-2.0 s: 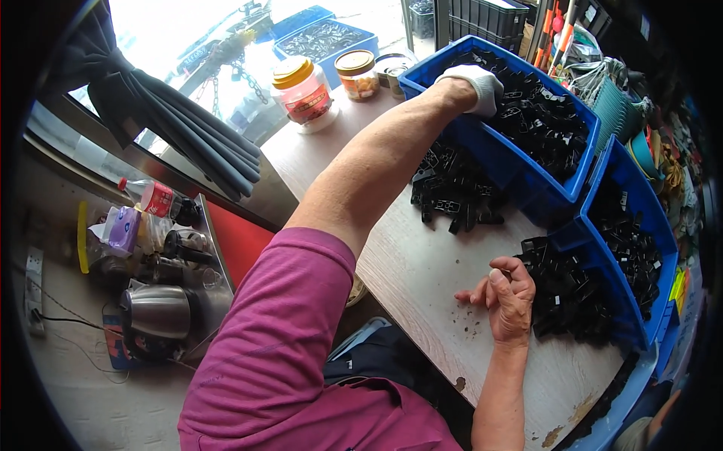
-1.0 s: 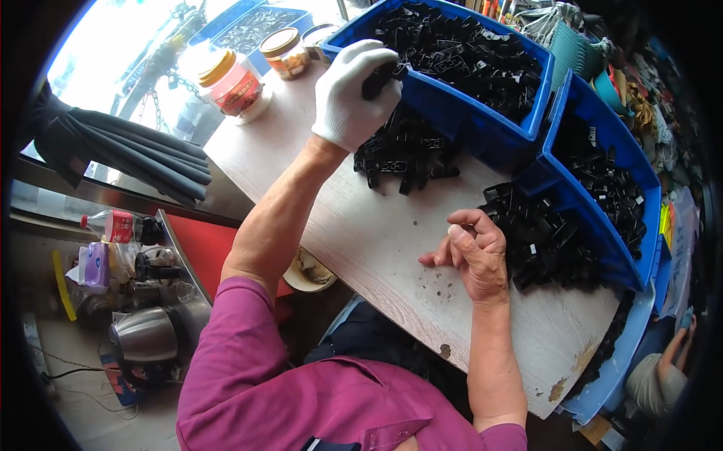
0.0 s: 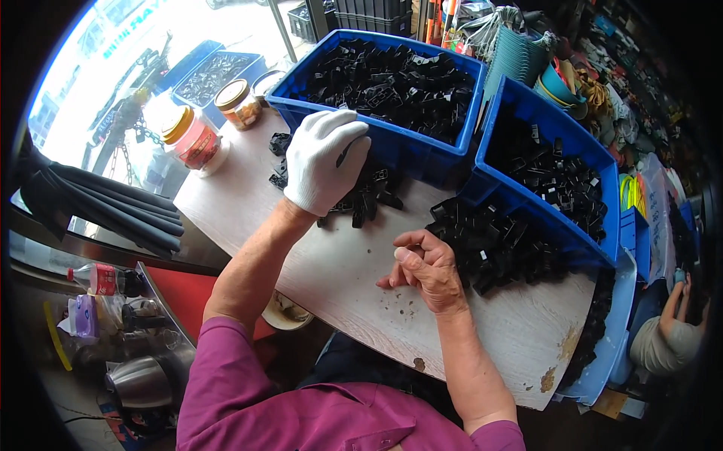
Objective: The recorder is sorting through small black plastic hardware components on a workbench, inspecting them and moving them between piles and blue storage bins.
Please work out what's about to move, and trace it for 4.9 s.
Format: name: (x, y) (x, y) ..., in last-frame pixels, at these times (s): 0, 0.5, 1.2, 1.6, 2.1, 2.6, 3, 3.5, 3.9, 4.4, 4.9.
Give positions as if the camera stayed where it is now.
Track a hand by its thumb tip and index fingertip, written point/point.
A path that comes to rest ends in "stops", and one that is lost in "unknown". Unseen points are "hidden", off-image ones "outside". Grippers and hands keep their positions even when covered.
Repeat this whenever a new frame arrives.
handful of black plastic clips: hidden hidden (442, 86) (435, 94) (430, 74) (357, 69) (325, 141) hidden hidden hidden hidden
black plastic clip: hidden hidden hidden hidden hidden hidden hidden (322, 287) (340, 268) (361, 243) (383, 219)
left hand: (365, 141)/(366, 127) (456, 93)/(456, 56) (445, 97)/(446, 76) (438, 103)/(437, 80) (439, 85)/(430, 68) (375, 73)/(368, 57) (332, 134)/(329, 108) (335, 128)/(326, 109) (370, 285)/(382, 263) (411, 251)/(418, 236) (373, 245)/(385, 224)
right hand: (400, 252)/(395, 244) (397, 253)/(392, 245) (400, 252)/(392, 245) (396, 254)/(392, 245) (399, 254)/(394, 246) (401, 253)/(395, 245) (402, 253)/(395, 244) (403, 250)/(396, 242) (426, 240)/(414, 259) (457, 234)/(433, 269) (450, 237)/(422, 260)

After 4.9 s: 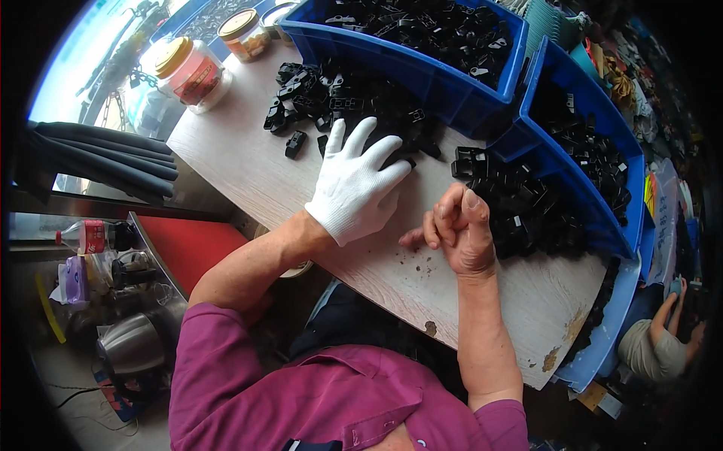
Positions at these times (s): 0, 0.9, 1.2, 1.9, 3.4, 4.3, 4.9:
handful of black plastic clips: hidden hidden hidden (436, 18) (338, 84) hidden hidden
left hand: (389, 191)/(406, 168) (425, 46)/(424, 19) (430, 48)/(431, 31) (431, 34)/(432, 28) (356, 78)/(349, 57) (426, 51)/(412, 8) (409, 38)/(428, 22)
right hand: (482, 191)/(445, 213) (457, 195)/(434, 210) (465, 193)/(441, 207) (461, 190)/(443, 205) (461, 192)/(434, 203) (454, 192)/(432, 203) (449, 196)/(426, 207)

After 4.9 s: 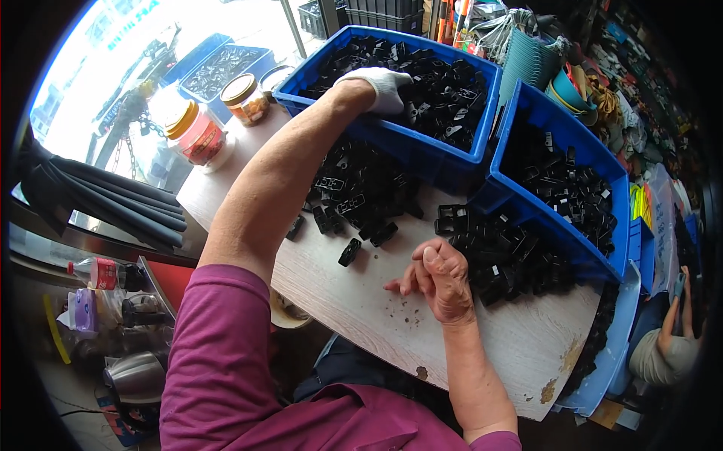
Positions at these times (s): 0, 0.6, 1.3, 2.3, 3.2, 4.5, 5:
handful of black plastic clips: (404, 95) (396, 70) (343, 144) hidden hidden hidden hidden
left hand: (392, 100)/(410, 80) (399, 80)/(404, 60) (350, 140)/(355, 121) (331, 136)/(332, 123) (428, 111)/(422, 69) (427, 108)/(434, 86) (426, 99)/(432, 89)

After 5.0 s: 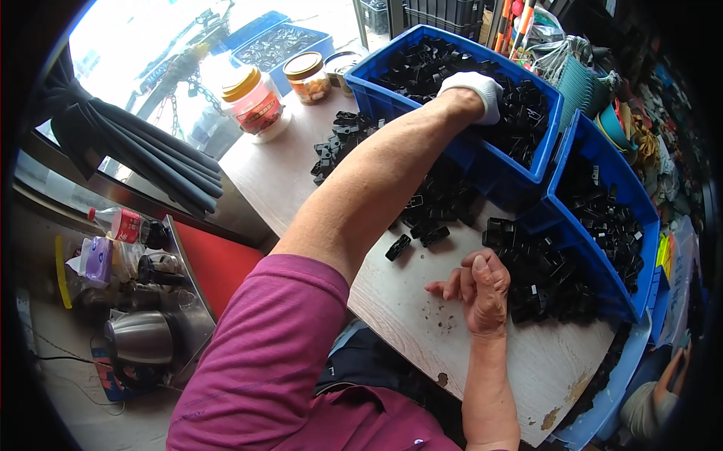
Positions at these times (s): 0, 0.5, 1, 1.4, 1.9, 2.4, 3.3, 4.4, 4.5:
handful of black plastic clips: (495, 110) (485, 71) (403, 122) (392, 135) hidden hidden hidden hidden hidden
handful of black plastic clips: hidden hidden hidden hidden hidden (530, 133) (513, 128) (411, 138) hidden
left hand: (487, 111)/(492, 103) (490, 81)/(488, 67) (419, 119)/(420, 98) (409, 128)/(407, 114) (481, 128)/(485, 102) (525, 147)/(528, 114) (508, 136)/(510, 120) (419, 135)/(420, 113) (418, 134)/(419, 115)

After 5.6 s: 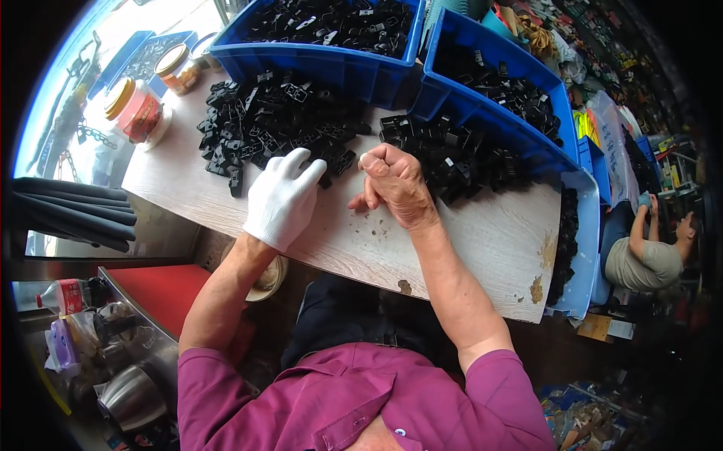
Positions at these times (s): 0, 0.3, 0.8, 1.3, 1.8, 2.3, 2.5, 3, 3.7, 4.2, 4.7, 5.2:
small black plastic buckle piece: (324, 179) (324, 179) (353, 191) (351, 187) (347, 183) (344, 182) (342, 181) (339, 181) (416, 216) (436, 241) hidden hidden
black plastic clip: hidden hidden hidden hidden hidden hidden hidden (449, 222) (429, 226) (440, 232) (444, 237) (447, 226)
left hand: (308, 185)/(320, 165) (319, 182)/(328, 166) (341, 188)/(348, 183) (340, 188)/(347, 179) (338, 185)/(345, 172) (336, 184)/(343, 169) (334, 183)/(341, 167) (332, 183)/(339, 168) (404, 213)/(416, 199) (424, 230)/(442, 226) (415, 246)/(435, 234) (376, 174)/(370, 157)
right hand: (359, 160)/(358, 171) (361, 173)/(363, 173) (464, 186)/(465, 194) (457, 181)/(457, 185) (456, 179)/(456, 185) (456, 179)/(457, 184) (461, 186)/(462, 191) (456, 224)/(461, 229) (431, 240)/(439, 230) (435, 245)/(436, 229) (435, 246)/(435, 227) (444, 237)/(451, 229)

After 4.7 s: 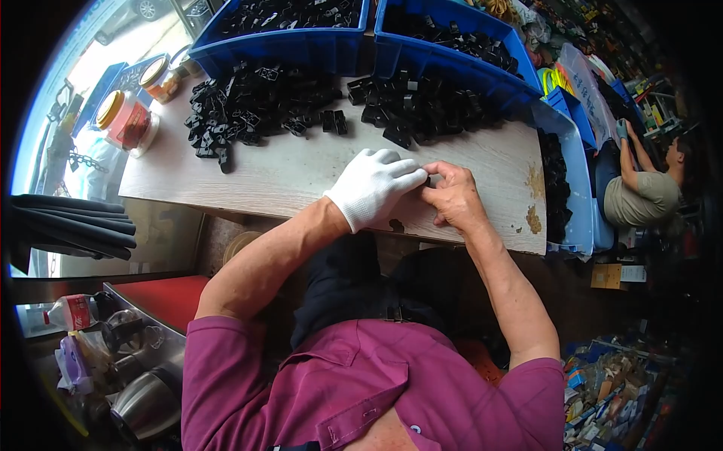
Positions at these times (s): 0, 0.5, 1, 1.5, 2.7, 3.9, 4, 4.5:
black plastic clip: (429, 180) (430, 170) (536, 168) hidden hidden hidden hidden hidden
small black plastic buckle piece: (339, 122) (336, 125) (332, 129) hidden (357, 164) (399, 168) hidden hidden
black plastic clip: hidden hidden hidden hidden (399, 156) (405, 167) (406, 166) (450, 157)
left hand: (403, 192)/(419, 177) (354, 131)/(345, 116) (325, 137)/(327, 125) (332, 136)/(334, 131) (341, 165)/(356, 145) (384, 174)/(398, 162) (385, 178)/(397, 166) (352, 117)/(345, 109)
right hand: (422, 191)/(419, 175) (428, 180)/(435, 174) (541, 166)/(540, 170) (445, 157)/(451, 158) (412, 159)/(420, 157) (407, 177)/(406, 164) (403, 177)/(404, 164) (450, 164)/(456, 165)

